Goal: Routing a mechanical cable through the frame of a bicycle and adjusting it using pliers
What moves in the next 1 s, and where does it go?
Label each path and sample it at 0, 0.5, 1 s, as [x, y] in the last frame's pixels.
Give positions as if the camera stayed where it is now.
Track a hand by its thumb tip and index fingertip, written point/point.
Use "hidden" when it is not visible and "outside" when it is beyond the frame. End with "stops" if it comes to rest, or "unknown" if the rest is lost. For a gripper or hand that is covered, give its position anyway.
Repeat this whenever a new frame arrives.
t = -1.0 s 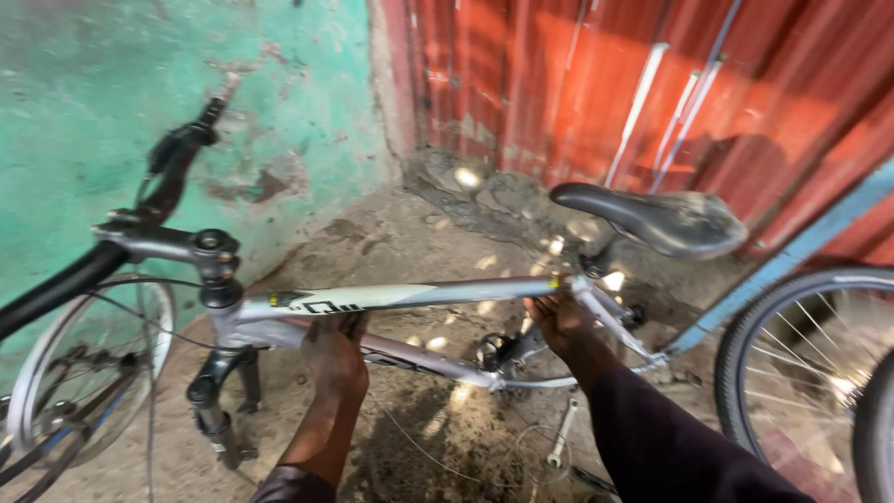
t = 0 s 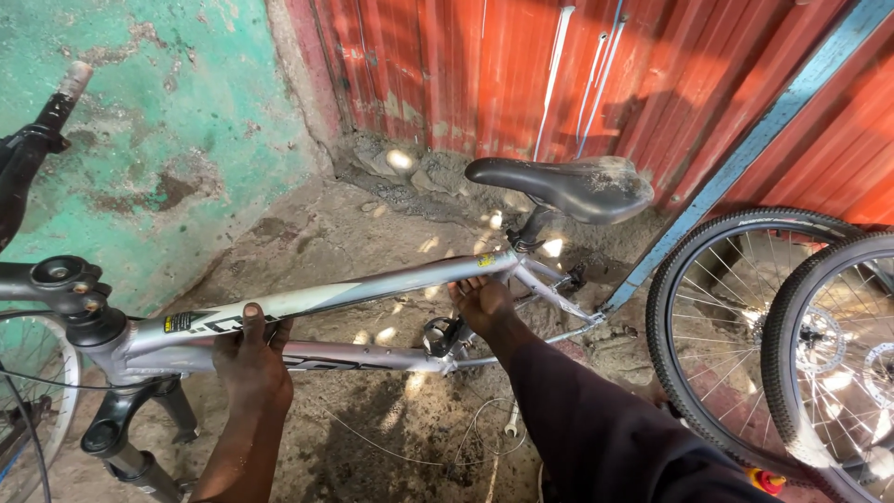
right hand: [479, 270]/[470, 268] [504, 266]/[471, 270] [498, 264]/[474, 275]

